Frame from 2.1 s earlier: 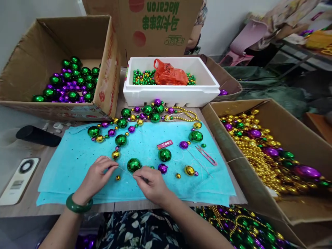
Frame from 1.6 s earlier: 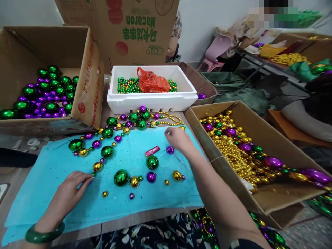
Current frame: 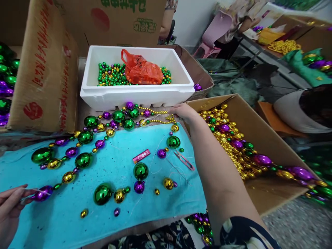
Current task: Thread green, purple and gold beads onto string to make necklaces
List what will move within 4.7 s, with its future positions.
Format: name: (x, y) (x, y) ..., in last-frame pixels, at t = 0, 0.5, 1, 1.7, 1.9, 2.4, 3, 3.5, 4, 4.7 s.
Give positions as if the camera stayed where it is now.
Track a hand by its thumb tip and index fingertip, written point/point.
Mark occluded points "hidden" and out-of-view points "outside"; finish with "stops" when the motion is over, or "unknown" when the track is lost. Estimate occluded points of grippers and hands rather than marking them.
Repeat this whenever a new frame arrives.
green, purple and gold bead necklace on string: (108, 129) (107, 126) (107, 126) (105, 128) (105, 129) (105, 129) (106, 129) (100, 131) (109, 138) (99, 142)
right hand: (168, 112)/(168, 114) (151, 106)/(149, 106) (139, 109)/(139, 109) (142, 110)/(141, 110) (139, 111)/(138, 111) (137, 111)/(135, 111) (137, 111)/(137, 113) (148, 103)/(148, 104) (159, 126)/(159, 127) (156, 131)/(157, 130)

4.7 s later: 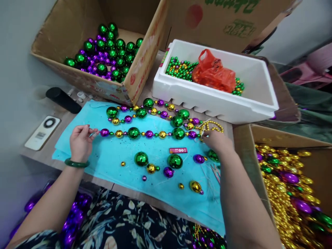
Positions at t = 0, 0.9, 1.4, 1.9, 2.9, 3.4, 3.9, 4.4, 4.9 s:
green, purple and gold bead necklace on string: (155, 121) (152, 121) (145, 119) (145, 120) (144, 124) (147, 126) stops
left hand: (90, 126)/(88, 128) (89, 131)/(89, 132) (88, 131)/(89, 133) (88, 132)/(90, 134) (98, 132)/(100, 131) (125, 142)/(128, 140) (136, 149)/(139, 147) (137, 150)/(138, 152) (139, 154)/(138, 157)
right hand: (204, 138)/(203, 138) (148, 145)/(146, 139) (147, 141)/(147, 135) (147, 141)/(147, 135) (146, 148)/(147, 147) (144, 146)/(145, 145) (142, 148)/(143, 146) (139, 153)/(141, 149) (139, 152)/(138, 153)

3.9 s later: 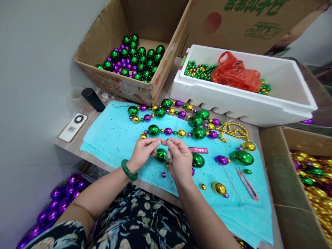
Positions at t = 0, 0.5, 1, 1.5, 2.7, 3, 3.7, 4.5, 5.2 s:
left hand: (162, 141)/(163, 141) (163, 143)/(163, 145) (165, 146)/(163, 150) (162, 141)/(159, 143) (161, 150)/(161, 155) (159, 145)/(160, 148) (161, 144)/(160, 149) (162, 146)/(163, 149) (160, 147)/(163, 149)
right hand: (168, 140)/(168, 140) (165, 145)/(165, 143) (165, 145)/(163, 146) (162, 150)/(158, 151) (167, 146)/(165, 151) (162, 149)/(162, 153) (162, 143)/(163, 148) (160, 145)/(165, 150) (162, 146)/(164, 154)

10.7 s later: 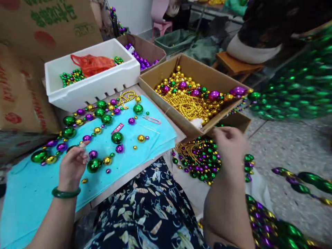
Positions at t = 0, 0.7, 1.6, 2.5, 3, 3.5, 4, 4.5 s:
green, purple and gold bead necklace on string: (86, 126) (71, 126) (62, 129) (64, 128) (75, 126) (76, 126) (63, 127) (55, 130)
pink lighter: (118, 129) (118, 129) (118, 129) (118, 129) (118, 129) (118, 129) (115, 129) (80, 143)
left hand: (82, 149)/(81, 151) (81, 147)/(86, 144) (77, 142)/(85, 142) (84, 141)/(89, 144) (90, 145)/(92, 147) (62, 143)/(62, 143) (62, 146)/(67, 146) (60, 148)/(66, 149)
right hand: (217, 129)/(214, 129) (117, 123)/(116, 125) (78, 138)/(82, 140) (82, 144)/(81, 140) (110, 128)/(110, 128) (139, 121)/(138, 121) (118, 128)/(117, 129) (81, 140)/(82, 147)

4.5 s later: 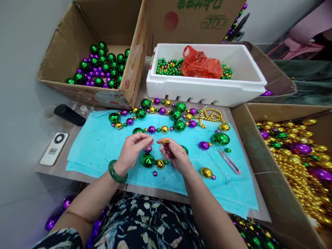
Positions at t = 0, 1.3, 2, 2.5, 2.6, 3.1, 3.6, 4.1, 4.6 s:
pink lighter: (165, 143) (160, 146) (160, 146) (167, 143) (168, 143) (194, 143) (180, 149) (180, 149) hidden
left hand: (153, 139)/(152, 140) (154, 143)/(154, 145) (154, 145)/(155, 148) (155, 145)/(154, 146) (156, 146)/(155, 147) (145, 139)/(145, 139) (145, 140)/(146, 139) (125, 132)/(125, 131) (104, 128)/(103, 128)
right hand: (168, 141)/(158, 143) (162, 140)/(158, 151) (162, 140)/(161, 153) (160, 145)/(159, 141) (159, 146)/(159, 141) (192, 142)/(192, 142) (141, 145)/(142, 143) (177, 169)/(175, 167) (175, 145)/(172, 145)

